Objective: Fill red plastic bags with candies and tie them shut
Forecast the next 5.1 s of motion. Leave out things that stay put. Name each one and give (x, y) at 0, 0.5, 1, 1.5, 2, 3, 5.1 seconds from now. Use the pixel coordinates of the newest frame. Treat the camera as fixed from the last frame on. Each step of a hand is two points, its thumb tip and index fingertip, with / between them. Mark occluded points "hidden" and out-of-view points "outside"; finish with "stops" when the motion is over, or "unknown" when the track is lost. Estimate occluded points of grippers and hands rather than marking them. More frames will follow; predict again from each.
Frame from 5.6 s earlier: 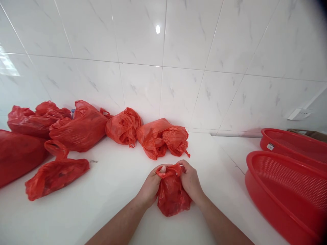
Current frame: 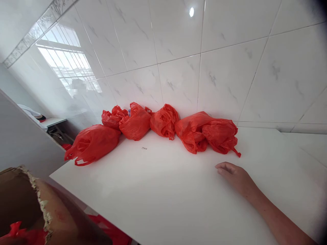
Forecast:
red plastic bag with loop handles: hidden hidden hidden (224, 146) (197, 176) (205, 164) (209, 182)
right hand: (219, 169)/(217, 169) (222, 161)/(220, 154) (221, 153)/(230, 138) (215, 158)/(216, 160) (199, 212)/(204, 215) (277, 170)/(278, 170) (239, 203)/(236, 199)

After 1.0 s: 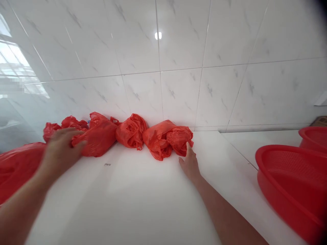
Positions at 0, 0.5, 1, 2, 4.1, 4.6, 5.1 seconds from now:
red plastic bag with loop handles: hidden (184, 150) (162, 185) (168, 170) (172, 187) (173, 191) (175, 195)
left hand: (87, 138)/(87, 133) (178, 151)/(184, 144) (171, 147)/(179, 139) (142, 167)/(146, 167) unknown
right hand: (182, 157)/(187, 143) (178, 163)/(179, 164) (164, 222)/(167, 223) (216, 163)/(217, 163) (193, 200)/(192, 197) (184, 205)/(173, 183) (187, 191)/(183, 183)

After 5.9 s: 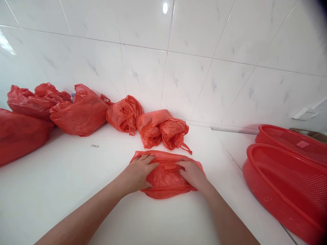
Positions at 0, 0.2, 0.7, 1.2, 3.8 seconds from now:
left hand: (150, 185)/(160, 167) (154, 180)/(156, 169) (143, 155)/(139, 144) (141, 152)/(139, 149) (141, 153)/(140, 153)
right hand: (181, 170)/(173, 166) (183, 168)/(175, 160) (180, 170)/(171, 165) (275, 203)/(277, 196) (266, 164)/(268, 169)

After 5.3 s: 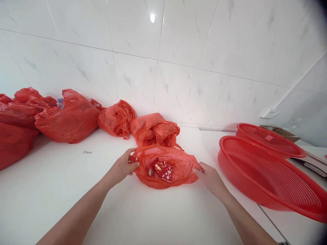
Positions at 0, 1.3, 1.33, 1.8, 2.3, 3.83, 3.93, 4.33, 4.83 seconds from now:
red plastic bag with loop handles: (165, 167) (166, 155) (166, 156) (159, 163) (158, 162) (157, 179) (158, 180) stops
left hand: (141, 161)/(139, 150) (151, 144)/(152, 137) (149, 142)/(150, 137) (143, 150)/(146, 149) (141, 149)/(145, 150) (154, 157)/(154, 154) unknown
right hand: (194, 169)/(197, 173) (184, 140)/(180, 136) (185, 139)/(180, 136) (178, 149)/(171, 146) (171, 145)/(170, 147) (155, 154)/(152, 156) (156, 153)/(155, 158) (160, 151)/(157, 155) (158, 160)/(158, 159)

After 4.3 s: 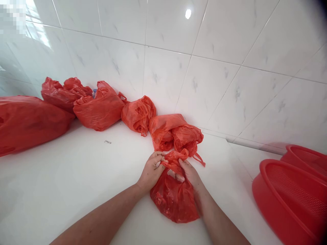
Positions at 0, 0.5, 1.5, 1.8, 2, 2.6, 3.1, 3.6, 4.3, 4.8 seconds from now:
red plastic bag with loop handles: (175, 193) (174, 193) (173, 188) (174, 170) (172, 171) (147, 165) (92, 136) stops
empty red plastic bag: hidden hidden hidden hidden hidden hidden (189, 149) (205, 153) (171, 159) (168, 158)
left hand: (167, 164)/(169, 168) (166, 161)/(164, 164) (167, 166)/(164, 167) (157, 153)/(154, 158) (153, 150)/(149, 155) (145, 157)/(135, 160) (142, 142)/(141, 132) (180, 155)/(181, 144) (169, 160)/(172, 156) (157, 153)/(161, 152)
right hand: (178, 158)/(174, 162) (175, 169)/(175, 168) (184, 160)/(181, 156) (192, 160)/(189, 159) (192, 163)/(188, 162) (190, 159)/(197, 147) (195, 160)/(192, 156) (204, 155)/(200, 150) (178, 174)/(177, 179) (190, 158)/(185, 152)

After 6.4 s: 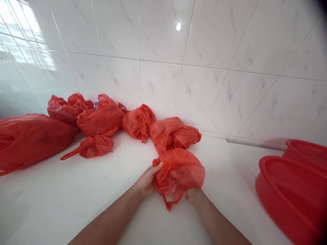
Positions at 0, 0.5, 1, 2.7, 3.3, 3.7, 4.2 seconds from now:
empty red plastic bag: (179, 175) (189, 175) (183, 159) (179, 180) (170, 179) (176, 180) (176, 187)
left hand: (164, 164)/(171, 164) (165, 165)/(165, 163) (165, 174)/(175, 166) (165, 177)/(171, 179) (160, 175)/(159, 169) (178, 200)/(181, 193) (175, 191)/(180, 191)

